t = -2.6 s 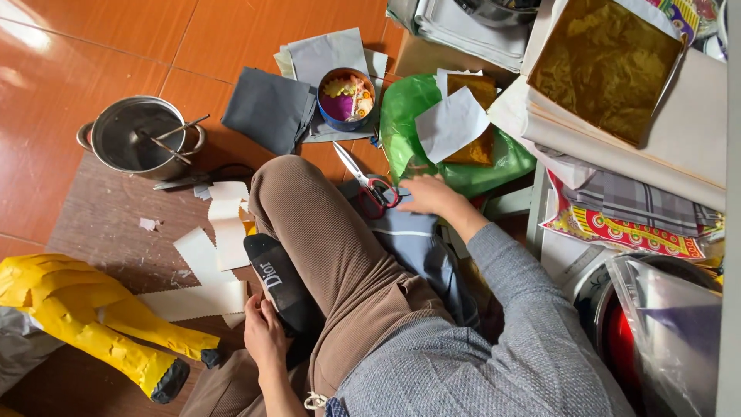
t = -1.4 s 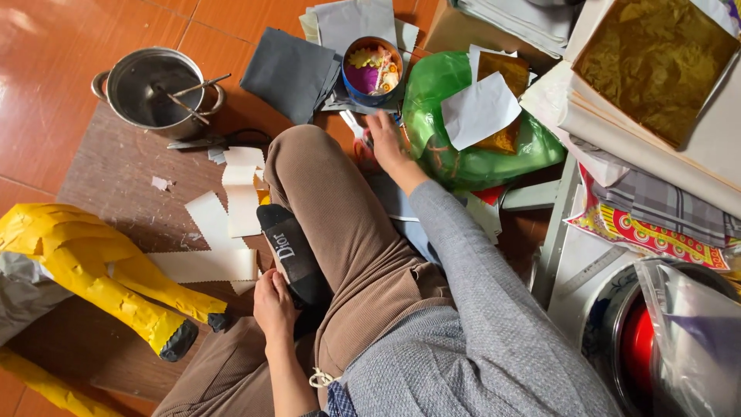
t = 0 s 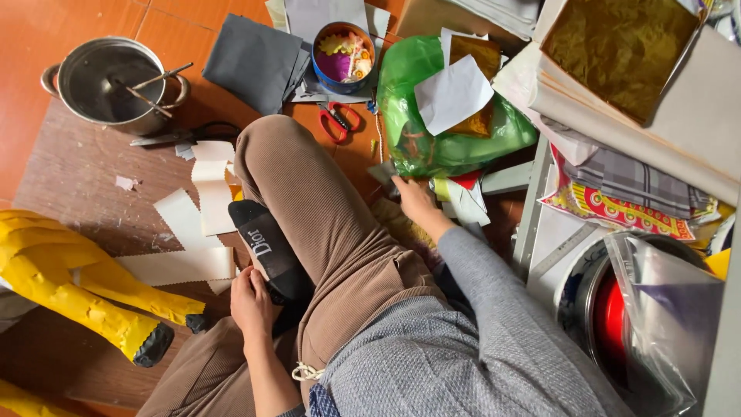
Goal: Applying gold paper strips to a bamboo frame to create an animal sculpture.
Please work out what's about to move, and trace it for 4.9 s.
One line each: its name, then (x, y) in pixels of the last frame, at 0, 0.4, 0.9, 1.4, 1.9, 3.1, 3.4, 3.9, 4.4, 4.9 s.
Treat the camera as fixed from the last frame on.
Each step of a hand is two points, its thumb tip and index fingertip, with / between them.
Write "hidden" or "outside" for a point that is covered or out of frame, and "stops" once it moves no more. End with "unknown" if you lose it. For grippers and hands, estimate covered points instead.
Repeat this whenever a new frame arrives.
crumpled grey paper: (383, 176) (356, 197) (328, 209) (326, 223) (324, 228) (312, 231) (316, 232) (316, 231) (321, 248) (321, 254)
folded printed sheet: hidden hidden hidden hidden hidden (454, 202) (454, 202) (453, 201) (451, 195) (385, 207)
small white paper scrap: hidden (425, 200) (425, 200) (425, 200) (410, 185) (451, 159) hidden hidden hidden hidden
left hand: (254, 270)/(252, 265) (343, 260)/(320, 218) (298, 253)/(294, 248) (330, 253)/(294, 221) (322, 255)/(308, 233) (306, 256)/(296, 242) (310, 256)/(300, 244) (309, 257)/(299, 241) (302, 266)/(309, 238) (324, 260)/(303, 241)
right hand: (407, 197)/(393, 176) (327, 250)/(322, 240) (425, 193)/(421, 191) (439, 192)/(440, 191) (423, 185)/(421, 179) (439, 164)/(448, 157) (485, 201)/(486, 197) (448, 191)/(447, 190) (460, 194)/(457, 187) (380, 156)/(383, 169)

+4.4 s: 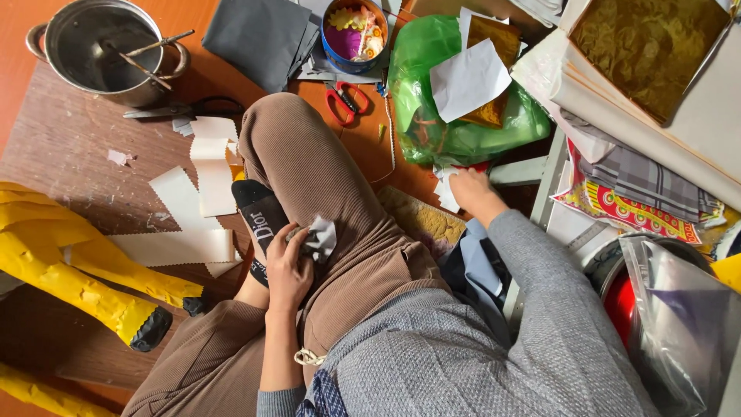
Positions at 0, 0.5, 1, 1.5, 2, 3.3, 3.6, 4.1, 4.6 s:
crumpled grey paper: (317, 239) (317, 245) (347, 263) (350, 266) (355, 266) (327, 253) (333, 254) (326, 259) (318, 251)
folded printed sheet: (448, 188) (384, 196) (364, 209) (368, 211) (379, 212) (345, 196) (383, 30) outside hidden
left hand: (297, 257)/(305, 228) (320, 251)/(299, 231) (331, 232)/(350, 239) (330, 236)/(350, 250) (341, 240)/(349, 244) (336, 237)/(337, 237) (341, 240)/(332, 241) (329, 242)/(324, 250) (324, 234)/(318, 240)
right hand: (456, 186)/(454, 180) (378, 145)/(381, 159) (378, 158)/(381, 184) (381, 173)/(381, 178) (382, 157)/(371, 172) (367, 204)/(358, 198) (417, 60)/(413, 64) outside (494, 17)/(491, 9)

